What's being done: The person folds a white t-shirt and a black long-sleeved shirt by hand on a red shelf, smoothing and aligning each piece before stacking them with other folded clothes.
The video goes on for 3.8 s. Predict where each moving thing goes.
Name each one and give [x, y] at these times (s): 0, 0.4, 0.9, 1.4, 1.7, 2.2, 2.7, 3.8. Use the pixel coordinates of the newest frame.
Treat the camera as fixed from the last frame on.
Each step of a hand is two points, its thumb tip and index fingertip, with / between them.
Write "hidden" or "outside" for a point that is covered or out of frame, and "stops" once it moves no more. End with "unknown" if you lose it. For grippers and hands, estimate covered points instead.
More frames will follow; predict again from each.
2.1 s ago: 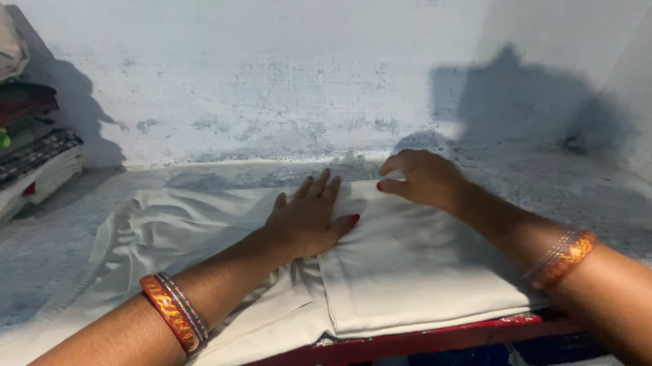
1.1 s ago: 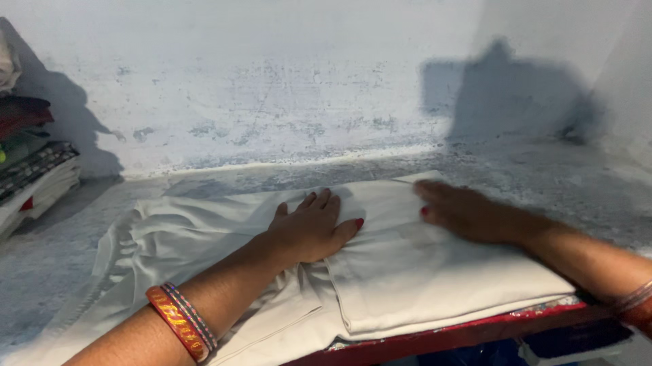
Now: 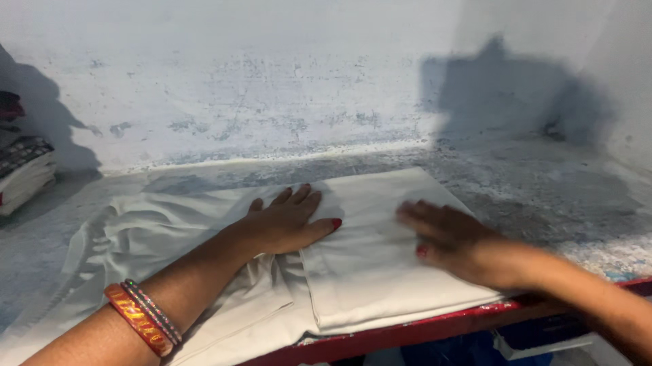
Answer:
white t-shirt: [311, 259] [314, 250] [316, 246] [422, 217] [475, 190] [380, 214] [371, 228] [387, 218]
left hand: [335, 223]/[317, 192] [332, 217]/[314, 185] [324, 266]/[302, 222] [423, 226]/[395, 189] [506, 267]/[474, 215] [538, 359]/[534, 326] [315, 215]/[306, 199] [485, 309]/[470, 269]
right hand: [417, 247]/[402, 211] [448, 193]/[457, 193] [445, 183]/[446, 196] [463, 184]/[459, 194] [467, 157]/[460, 164] [329, 188]/[325, 185] [306, 185]/[300, 194] [416, 186]/[409, 179]

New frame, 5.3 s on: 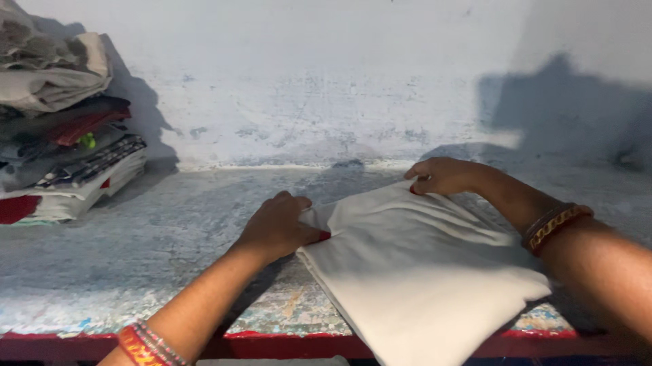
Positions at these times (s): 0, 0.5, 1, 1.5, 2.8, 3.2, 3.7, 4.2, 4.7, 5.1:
white t-shirt: [418, 264] [418, 257] [427, 257] [445, 246] [431, 270] [424, 267] [430, 263] [365, 118] [345, 246] [352, 248]
left hand: [331, 234]/[310, 200] [321, 204]/[315, 202] [346, 246]/[302, 169] [378, 226]/[368, 170] [313, 243]/[305, 232] [319, 226]/[302, 213] [327, 226]/[298, 224] [303, 75]/[281, 53] [214, 325]/[205, 304] [235, 318]/[239, 288]
right hand: [412, 189]/[408, 179] [414, 174]/[416, 168] [416, 185]/[414, 186] [467, 152]/[467, 155] [448, 193]/[451, 190] [414, 183]/[419, 178] [421, 191]/[430, 180] [444, 85]/[458, 64] [489, 306]/[467, 295] [474, 287]/[460, 287]

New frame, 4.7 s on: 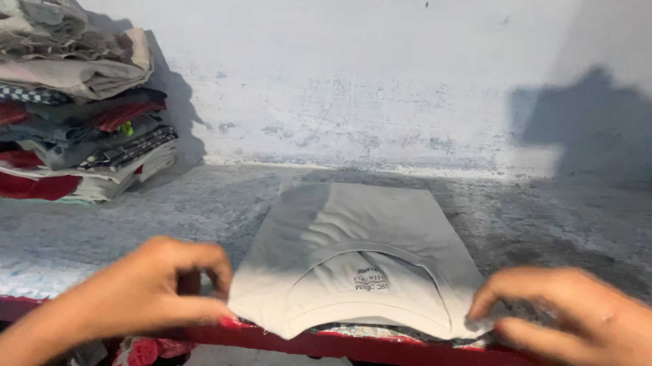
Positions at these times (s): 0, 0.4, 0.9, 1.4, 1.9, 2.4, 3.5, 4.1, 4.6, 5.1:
white t-shirt: [359, 249] [365, 252] [375, 249] [378, 249] [356, 249] [363, 246] [373, 248] [345, 245] [356, 238] [358, 240]
left hand: [230, 314]/[223, 293] [250, 309]/[254, 281] [352, 261]/[344, 223] [283, 221]/[280, 205] [258, 218]/[260, 206] [314, 223]/[309, 194] [271, 237]/[271, 201] [252, 326]/[267, 258] [260, 312]/[266, 262] [254, 302]/[262, 271]
right hand: [502, 322]/[480, 308] [488, 302]/[473, 301] [405, 242]/[394, 221] [463, 244]/[461, 223] [455, 219]/[449, 198] [405, 220]/[406, 200] [457, 231]/[459, 208] [464, 294]/[457, 271] [463, 336]/[456, 301] [462, 302]/[459, 289]

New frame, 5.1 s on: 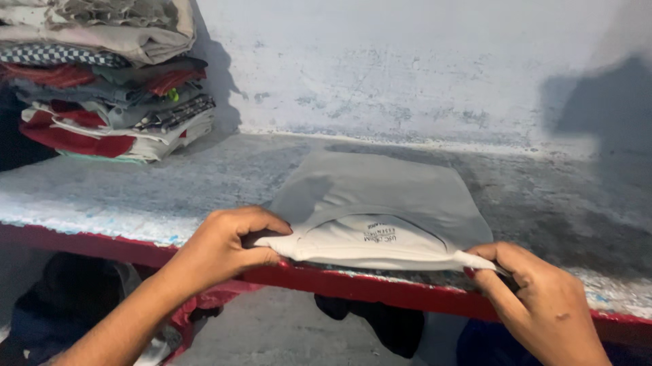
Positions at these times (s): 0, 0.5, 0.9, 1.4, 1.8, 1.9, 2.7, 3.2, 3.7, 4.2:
white t-shirt: [377, 208] [375, 214] [379, 228] [394, 221] [402, 210] [416, 211] [370, 223] [345, 241] [364, 238] [378, 255]
left hand: [279, 259]/[286, 232] [290, 273]/[284, 231] [273, 267]/[278, 235] [268, 234]/[283, 219] outside outside [244, 211]/[257, 194] [206, 197]/[205, 175] [292, 311]/[272, 267] [223, 212]/[202, 162]
right hand: [476, 270]/[473, 258] [469, 262]/[458, 261] [452, 318]/[461, 275] [483, 241]/[481, 231] outside/[610, 26] outside/[600, 27] [444, 306]/[428, 278] [404, 255]/[386, 227] [406, 190]/[405, 169] [447, 195]/[454, 188]

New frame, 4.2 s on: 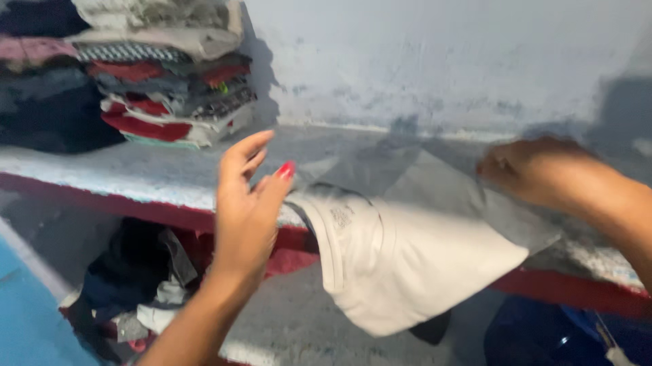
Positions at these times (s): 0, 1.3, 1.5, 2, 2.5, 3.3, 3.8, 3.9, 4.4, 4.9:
white t-shirt: [413, 234] [337, 213] [305, 192] [312, 199] [309, 198] [313, 205] [323, 211] [328, 211] [319, 208] [316, 200]
left hand: [285, 177]/[267, 137] [275, 210]/[278, 193] [221, 171]/[212, 151] [268, 178]/[272, 165] [269, 177]/[273, 164] [315, 169]/[315, 144] [313, 171]/[309, 155] [309, 164]/[301, 154] [295, 160]/[277, 156] [290, 154]/[275, 149]
right hand: [482, 177]/[490, 172] [387, 185]/[392, 166] [368, 165]/[370, 147] [343, 180]/[350, 162] [347, 176]/[355, 162] [322, 166]/[328, 158] [341, 163]/[354, 152] [353, 158]/[369, 149] [325, 165]/[331, 149] [360, 182]/[370, 163]

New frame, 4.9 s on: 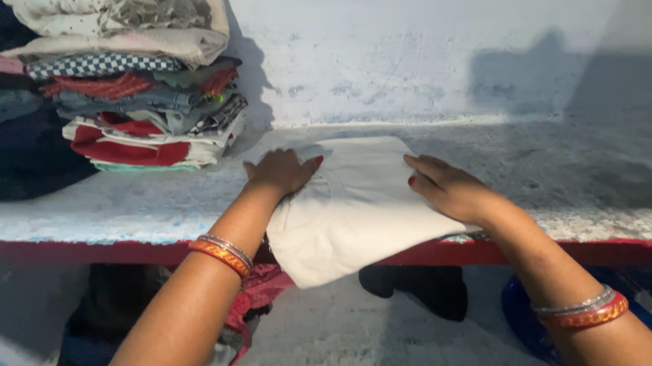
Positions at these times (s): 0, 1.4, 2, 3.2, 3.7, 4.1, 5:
white t-shirt: [357, 205] [388, 210] [393, 214] [356, 211] [335, 167] [67, 125] [58, 89]
left hand: [319, 159]/[293, 156] [319, 207]/[289, 172] [326, 198]/[312, 168] [300, 197]/[296, 170] [246, 165]/[220, 113] outside outside
right hand: [413, 180]/[410, 158] [413, 174]/[424, 153] [420, 179]/[414, 161] [392, 181]/[401, 159] [363, 107]/[348, 92] [97, 53]/[64, 25] [106, 51]/[104, 45]

